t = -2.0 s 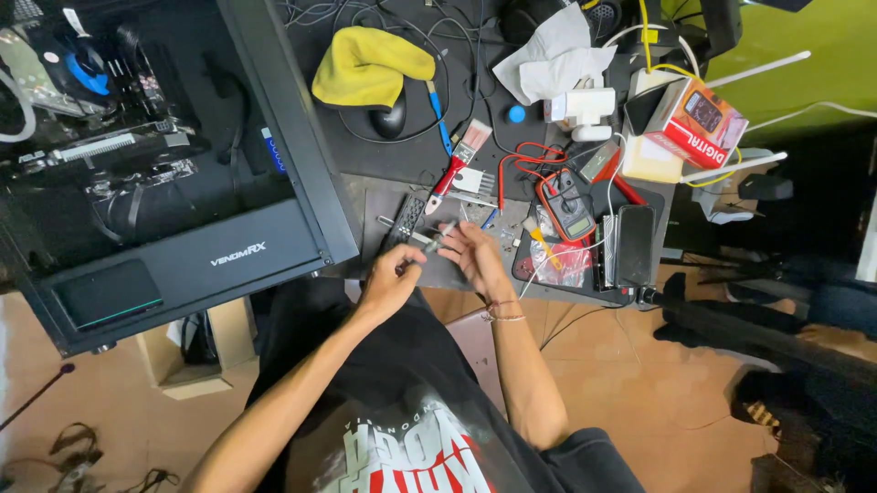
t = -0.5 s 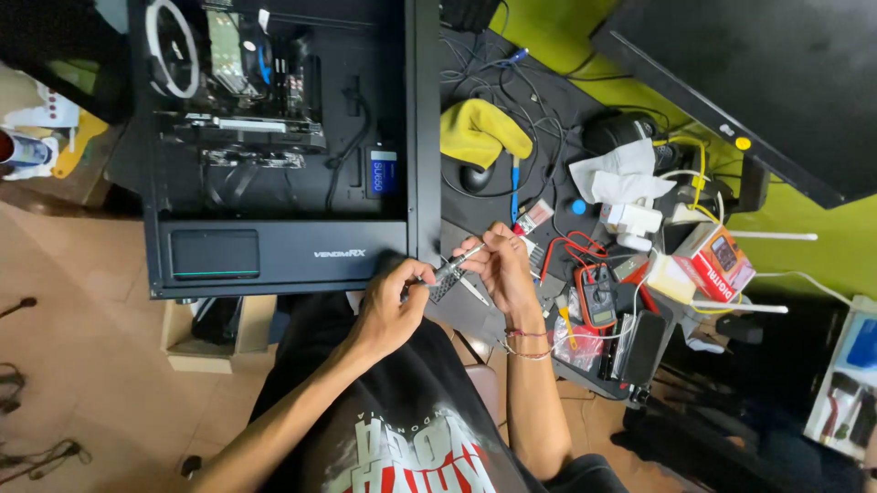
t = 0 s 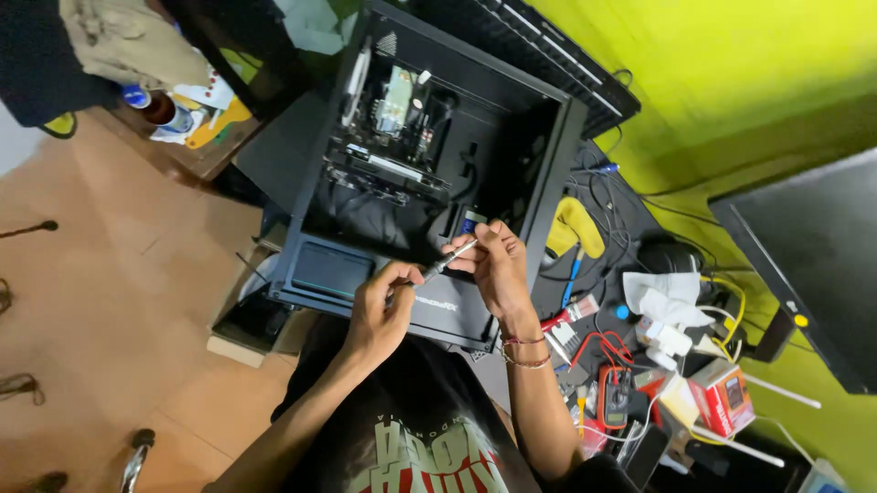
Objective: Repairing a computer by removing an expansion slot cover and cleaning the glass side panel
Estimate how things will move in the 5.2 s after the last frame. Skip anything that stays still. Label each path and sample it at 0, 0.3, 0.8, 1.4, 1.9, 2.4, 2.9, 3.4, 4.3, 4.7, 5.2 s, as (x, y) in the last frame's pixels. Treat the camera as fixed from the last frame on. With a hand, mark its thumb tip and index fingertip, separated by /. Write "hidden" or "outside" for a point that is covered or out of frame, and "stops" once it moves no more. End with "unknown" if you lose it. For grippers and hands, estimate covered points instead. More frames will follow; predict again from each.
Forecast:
black and silver screwdriver: (436, 268) (346, 226) (307, 167) (355, 58) (371, 42) (300, 27) (363, 94) (489, 235) (562, 407) (561, 388) (561, 388)
black perforated expansion slot cover: (494, 332) (494, 332) (494, 332) (494, 332) (494, 332) (494, 332) (494, 332) (494, 332) (494, 332) (492, 332) (495, 360)
left hand: (402, 291)/(416, 284) (327, 246)/(334, 237) (305, 191)/(303, 186) (294, 146)/(286, 136) (305, 152)/(296, 133) (310, 152)/(300, 136) (275, 124)/(268, 110) (479, 215)/(483, 210) (507, 358)/(519, 336) (532, 366)/(543, 346) (520, 395)/(526, 374)
right hand: (478, 228)/(482, 239) (387, 174)/(385, 184) (300, 165)/(305, 172) (350, 75)/(357, 68) (377, 60)/(380, 50) (305, 45)/(296, 29) (353, 88)/(348, 94) (496, 238)/(486, 234) (573, 406)/(567, 403) (570, 389)/(564, 386) (510, 348)/(509, 345)

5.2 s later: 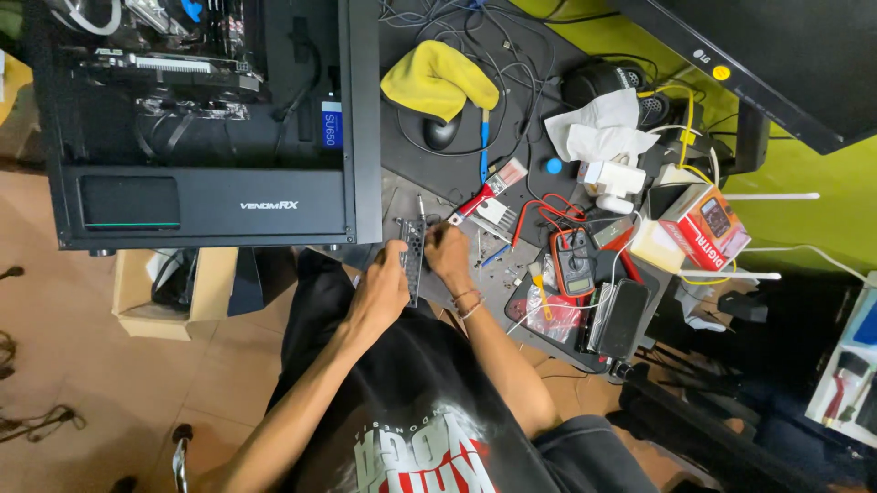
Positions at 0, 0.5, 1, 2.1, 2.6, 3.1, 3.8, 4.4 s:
black and silver screwdriver: (451, 259) (430, 255) (402, 249) hidden hidden hidden hidden hidden
black perforated expansion slot cover: (412, 259) (426, 252) (395, 226) outside outside outside outside (23, 136)
left hand: (399, 278)/(403, 253) (409, 265)/(421, 259) (378, 239)/(389, 233) outside outside outside outside (0, 158)/outside
right hand: (424, 241)/(424, 239) (445, 224)/(441, 232) (412, 202)/(401, 170) outside outside outside (16, 149)/(23, 138) (48, 170)/(56, 152)

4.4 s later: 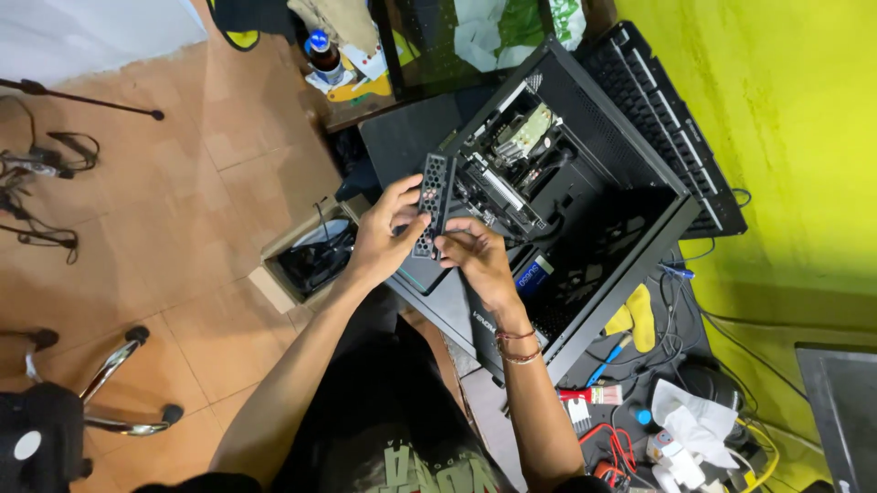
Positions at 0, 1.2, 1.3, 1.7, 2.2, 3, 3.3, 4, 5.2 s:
black perforated expansion slot cover: (434, 205) (388, 123) (385, 113) (384, 109) (363, 108) (404, 142) (406, 142) (387, 128) (393, 136)
left hand: (424, 220)/(419, 179) (370, 148)/(392, 109) (364, 128)/(391, 98) (357, 116)/(376, 99) (373, 98)/(383, 83) (421, 121)/(430, 111) (424, 121)/(437, 114) (412, 111)/(434, 103) (419, 109)/(430, 104)
right hand: (437, 242)/(441, 227) (407, 179)/(408, 182) (406, 169)/(406, 177) (363, 150)/(367, 141) (332, 132)/(370, 145) (374, 170)/(364, 163) (375, 170)/(358, 156) (359, 172)/(371, 154) (372, 188)/(358, 174)

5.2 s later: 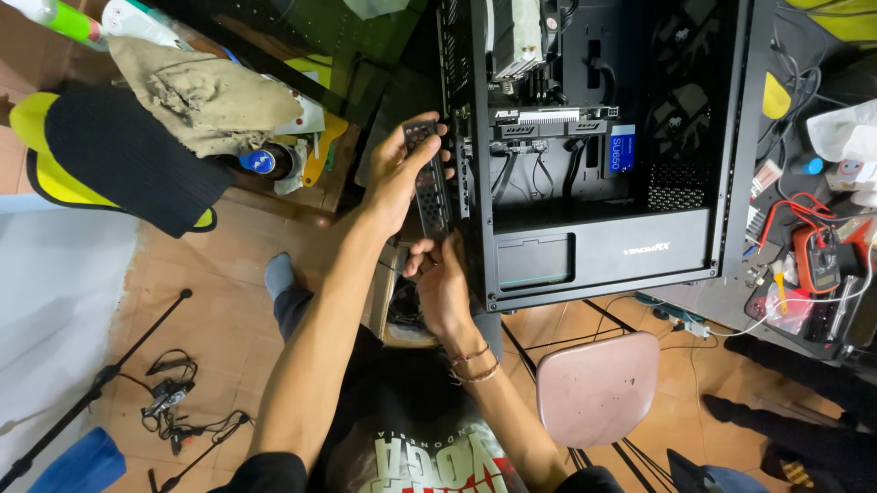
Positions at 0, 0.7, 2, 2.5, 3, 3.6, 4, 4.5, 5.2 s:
black perforated expansion slot cover: (429, 179) (446, 170) stops
left hand: (438, 138)/(435, 116) (451, 129)/(448, 109) (457, 124)/(456, 104) (460, 122)/(460, 100) (450, 113)/(464, 103) (438, 110)/(449, 100) (440, 111)/(451, 101) (442, 115)/(452, 105) (459, 120)/(455, 98)
right hand: (451, 237)/(428, 237) (464, 226)/(427, 225) stops

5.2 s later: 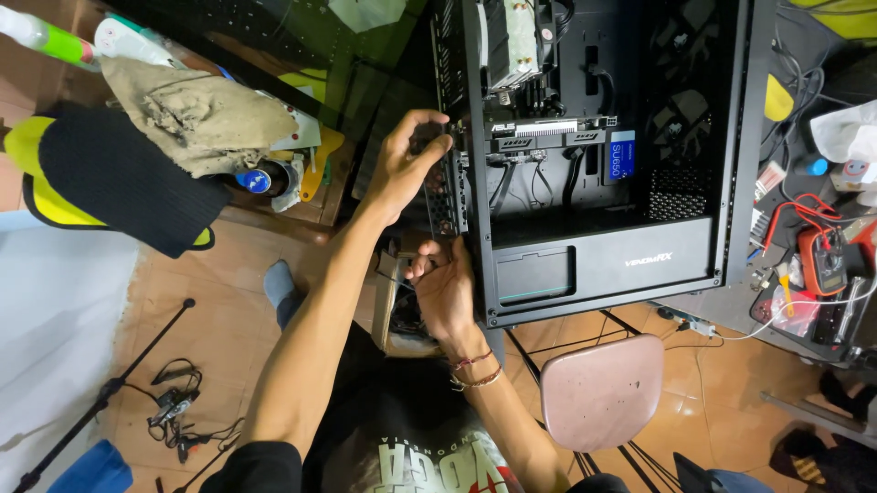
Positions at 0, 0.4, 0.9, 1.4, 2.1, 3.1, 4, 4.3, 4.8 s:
left hand: (448, 140)/(444, 118) (451, 146)/(445, 119) (441, 143)/(437, 118) (434, 139)/(432, 119) (418, 133)/(425, 122) (427, 123)/(437, 110) (432, 129)/(441, 116) (432, 136)/(442, 123) (433, 137)/(443, 122)
right hand: (458, 242)/(431, 248) (458, 242)/(436, 249) (454, 245)/(435, 250) (453, 242)/(427, 249) (453, 244)/(427, 248) (450, 238)/(412, 252) (452, 239)/(416, 254) (453, 238)/(421, 250) (458, 236)/(426, 245)

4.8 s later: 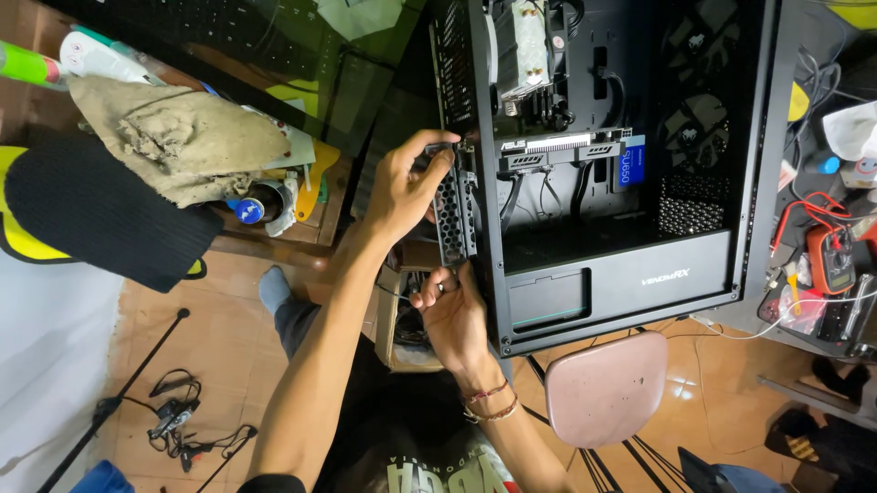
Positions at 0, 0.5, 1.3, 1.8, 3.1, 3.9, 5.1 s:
black perforated expansion slot cover: (449, 205) (451, 204) (451, 203) (452, 204) (462, 206) (472, 206) (446, 204)
left hand: (443, 163)/(452, 146) (444, 161)/(453, 145) (444, 161)/(452, 143) (444, 160)/(454, 140) (462, 156)/(457, 141) (477, 165)/(458, 142) (438, 165)/(447, 149)
right hand: (471, 263)/(438, 276) (469, 263)/(448, 273) (472, 262)/(458, 274) (471, 266)/(459, 279) (472, 267)/(460, 275) (470, 268)/(461, 254) (461, 269)/(455, 274)

